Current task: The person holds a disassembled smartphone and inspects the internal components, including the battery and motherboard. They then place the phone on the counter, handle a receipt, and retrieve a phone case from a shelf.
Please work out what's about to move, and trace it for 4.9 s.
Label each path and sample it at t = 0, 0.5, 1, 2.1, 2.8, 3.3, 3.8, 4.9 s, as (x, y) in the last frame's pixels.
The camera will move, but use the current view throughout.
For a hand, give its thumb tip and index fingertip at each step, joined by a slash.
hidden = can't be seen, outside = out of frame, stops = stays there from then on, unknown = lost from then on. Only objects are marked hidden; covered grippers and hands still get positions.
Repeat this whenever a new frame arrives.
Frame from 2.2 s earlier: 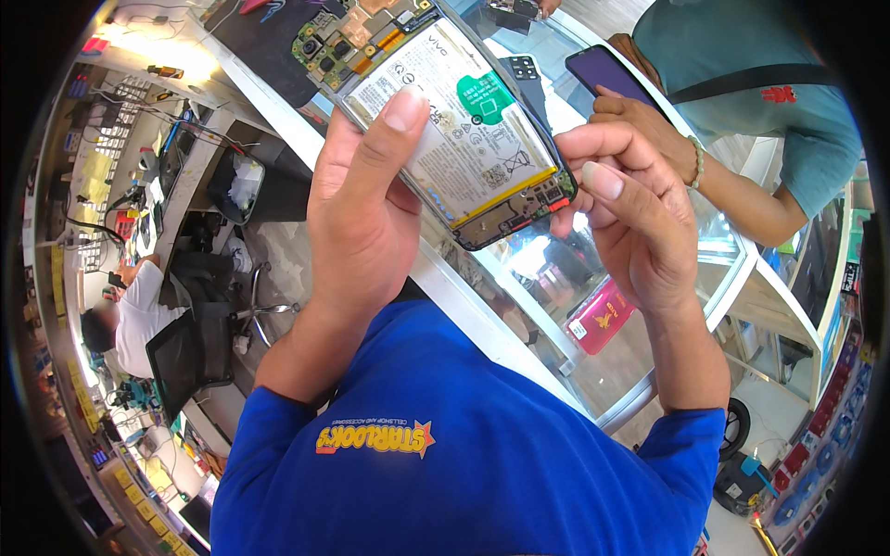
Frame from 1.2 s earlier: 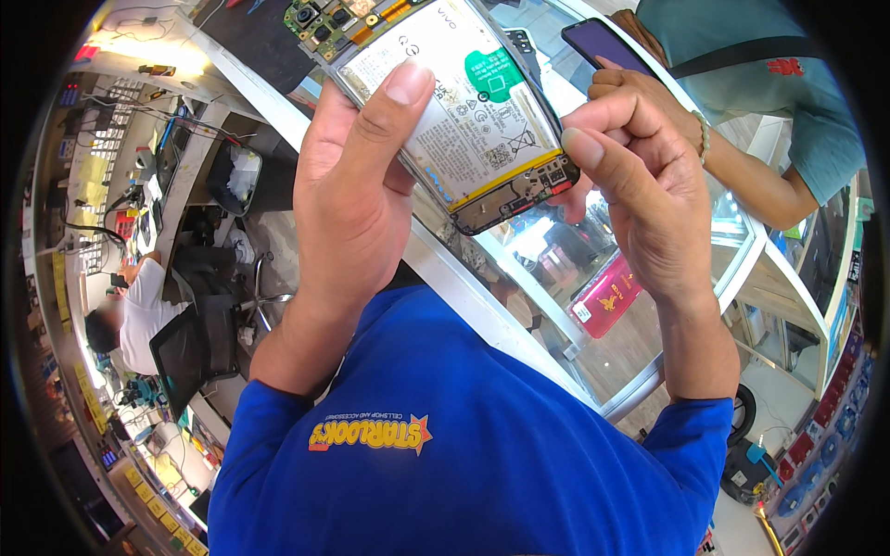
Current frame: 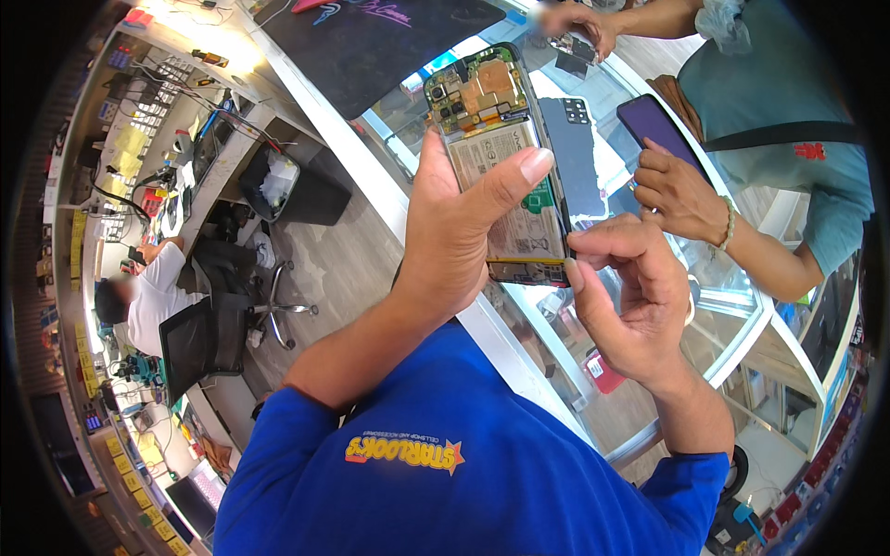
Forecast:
disassembled smartphone: (501, 170) (516, 170) (519, 175) (493, 266) (489, 263) (497, 261) (526, 230) (549, 243)
left hand: (540, 157)/(498, 115) (577, 176)/(509, 114) (560, 174)/(510, 113) (475, 254)/(475, 223) (473, 236)/(470, 224) (496, 236)/(496, 225) (495, 201)/(503, 194) (549, 205)/(576, 175)
right hand: (573, 271)/(576, 239) (581, 251)/(597, 213) (582, 258)/(592, 221) (553, 276)/(546, 250) (545, 260)/(543, 237) (552, 256)/(549, 229) (566, 231)/(564, 211) (585, 246)/(577, 209)

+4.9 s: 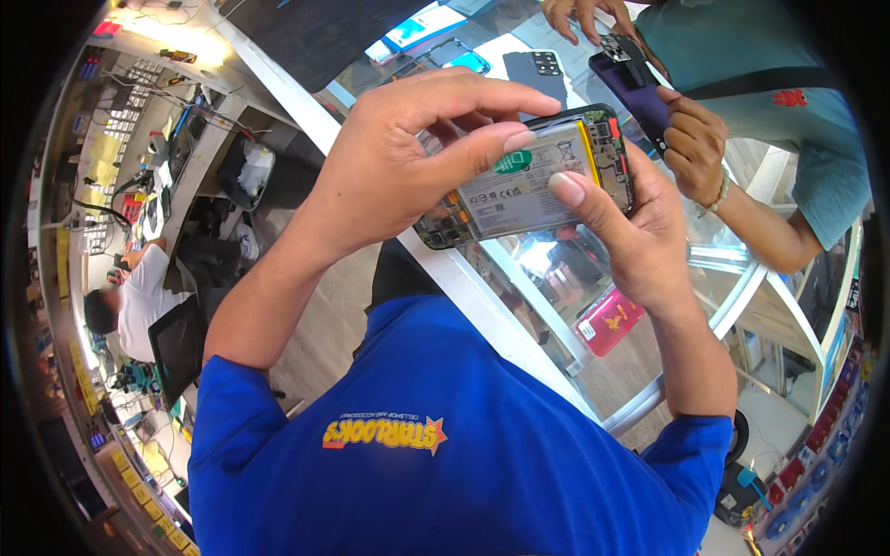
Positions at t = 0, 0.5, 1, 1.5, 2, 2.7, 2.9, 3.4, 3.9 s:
disassembled smartphone: (520, 181) (533, 178) (528, 173) (524, 169) (518, 169) (523, 166) (532, 161) (544, 159) (541, 162)
left hand: (516, 139)/(543, 108) (510, 136)/(560, 117) (521, 129)/(541, 102) (508, 118)/(546, 95) (479, 129)/(510, 108) (482, 123)/(506, 110) (494, 113)/(522, 94) (483, 118)/(554, 104) (476, 124)/(587, 107)
right hand: (559, 180)/(550, 147) (562, 185)/(559, 138) (561, 184)/(558, 145) (557, 175)/(554, 147) (567, 165)/(560, 133) (575, 163)/(570, 127) (584, 157)/(581, 120) (596, 153)/(591, 115) (590, 162)/(583, 116)

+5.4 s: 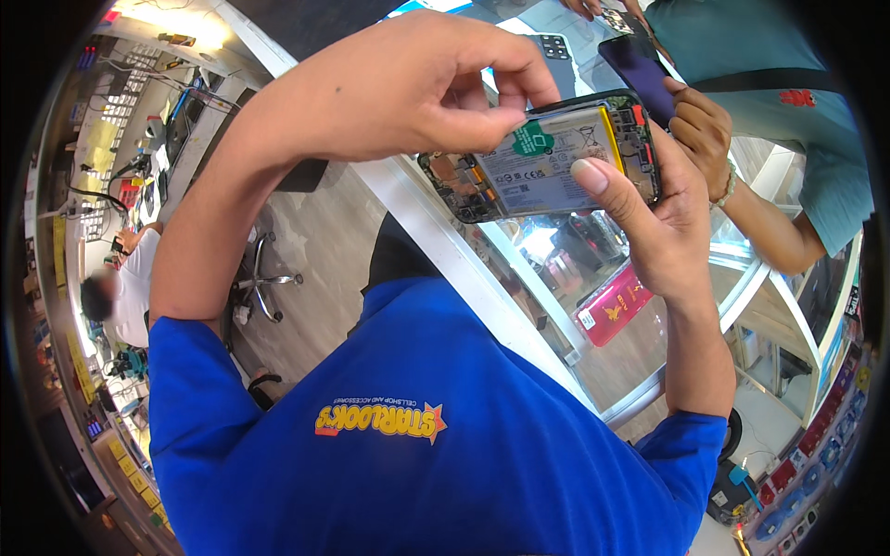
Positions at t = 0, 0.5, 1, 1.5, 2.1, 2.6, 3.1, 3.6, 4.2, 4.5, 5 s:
disassembled smartphone: (537, 158) (509, 181) (513, 225) (504, 221) (503, 230) stops
left hand: (507, 117)/(535, 105) (504, 137)/(522, 130) (539, 192)/(544, 192) (529, 179)/(547, 192) (529, 194)/(544, 200) (514, 189)/(529, 197) (461, 181)/(469, 180) (472, 184)/(472, 188) (480, 182)/(484, 186) (481, 185)/(482, 188) (484, 188)/(460, 193)
right hand: (581, 169)/(581, 126) (563, 167)/(561, 114) (570, 235)/(564, 205) (567, 223)/(553, 204) (569, 230)/(549, 212) (556, 233)/(542, 212) (560, 232)/(541, 214) (553, 233)/(543, 216) (564, 233)/(543, 214) stops

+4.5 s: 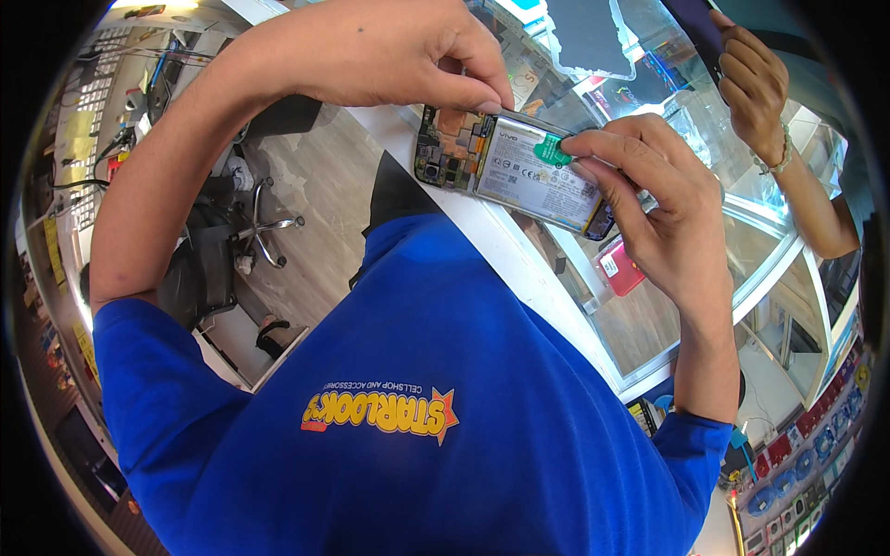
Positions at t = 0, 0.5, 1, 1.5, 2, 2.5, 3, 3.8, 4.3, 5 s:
left hand: (498, 105)/(498, 110) (503, 109)/(469, 116) (524, 118)/(513, 119) (546, 119)/(537, 117) (551, 129)/(542, 127) (562, 134)/(542, 132) (546, 145)/(554, 146) (556, 133)/(545, 138) (559, 140)/(551, 142) (553, 126)/(543, 137)
right hand: (591, 172)/(580, 150) (597, 175)/(574, 153) (595, 171)/(603, 150) (595, 172)/(577, 140) (600, 178)/(572, 150) (603, 181)/(603, 105) (632, 170)/(610, 107) (613, 175)/(602, 113) (613, 176)/(604, 119) (622, 176)/(609, 109)

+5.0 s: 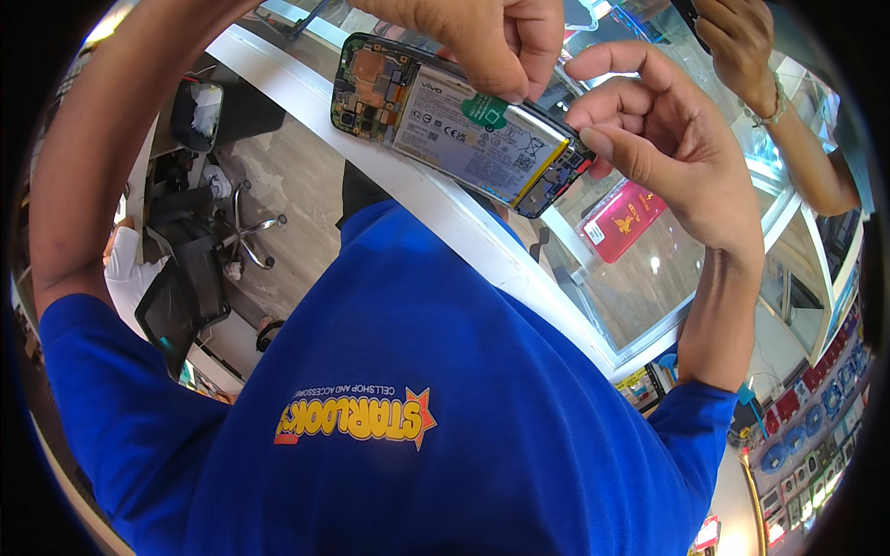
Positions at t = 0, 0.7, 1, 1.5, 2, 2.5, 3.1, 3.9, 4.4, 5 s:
disassembled smartphone: (458, 125) (452, 116) (467, 121) (472, 52) (291, 66) (260, 88) (327, 79) (372, 76) (383, 105) (401, 118)
black motherboard cover plate: hidden hidden hidden hidden hidden hidden hidden (301, 3) (347, 32) (376, 41)
left hand: (495, 90)/(490, 105) (512, 76)/(509, 90) (541, 83)/(524, 90) outside (261, 26)/outside (234, 53)/(245, 32) (296, 43)/(329, 22) (279, 22)/outside (274, 36)/outside (288, 33)/(413, 1)
right hand: (590, 138)/(568, 63) (574, 138)/(550, 84) (576, 106)/(560, 108) (612, 83)/(583, 71) (377, 87)/(383, 74) outside unknown

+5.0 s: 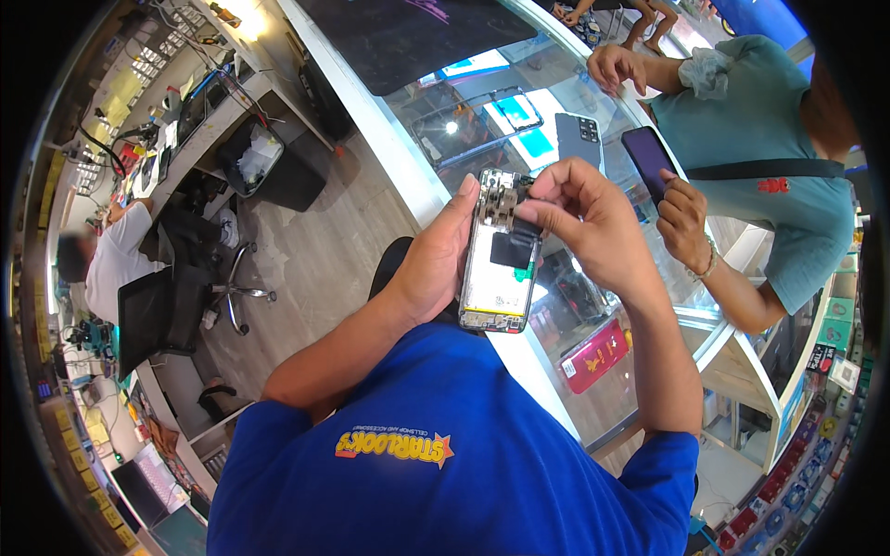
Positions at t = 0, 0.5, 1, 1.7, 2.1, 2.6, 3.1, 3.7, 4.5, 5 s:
disassembled smartphone: (501, 253) (499, 250) (495, 253) (487, 266) (490, 257) (505, 261) (507, 244) (510, 251) (412, 230) (438, 225)
black motherboard cover plate: (509, 206) (508, 201) (508, 205) (504, 218) (513, 213) (533, 218) (531, 200) (534, 207) (416, 179) (438, 172)
blue-gray phone back cover: (578, 142) (578, 142) (578, 142) (578, 142) (578, 142) (578, 142) (578, 142) (578, 142) (576, 160) (583, 174)
left hand: (465, 172)/(526, 187) (484, 192)/(517, 197) (494, 198)/(521, 205) (498, 211)/(519, 217) (519, 212)/(523, 206) (537, 220)/(533, 213) (529, 201)/(527, 187) (536, 211)/(534, 199) (413, 172)/(426, 161) (437, 165)/(454, 160)
right hand: (524, 214)/(537, 197) (526, 197)/(534, 173) (520, 188)/(514, 175) (520, 203)/(510, 187) (519, 204)/(512, 192) (551, 220)/(539, 205) (560, 214)/(549, 198) (554, 207)/(548, 200) (560, 193)/(594, 161) (594, 215)/(613, 153)

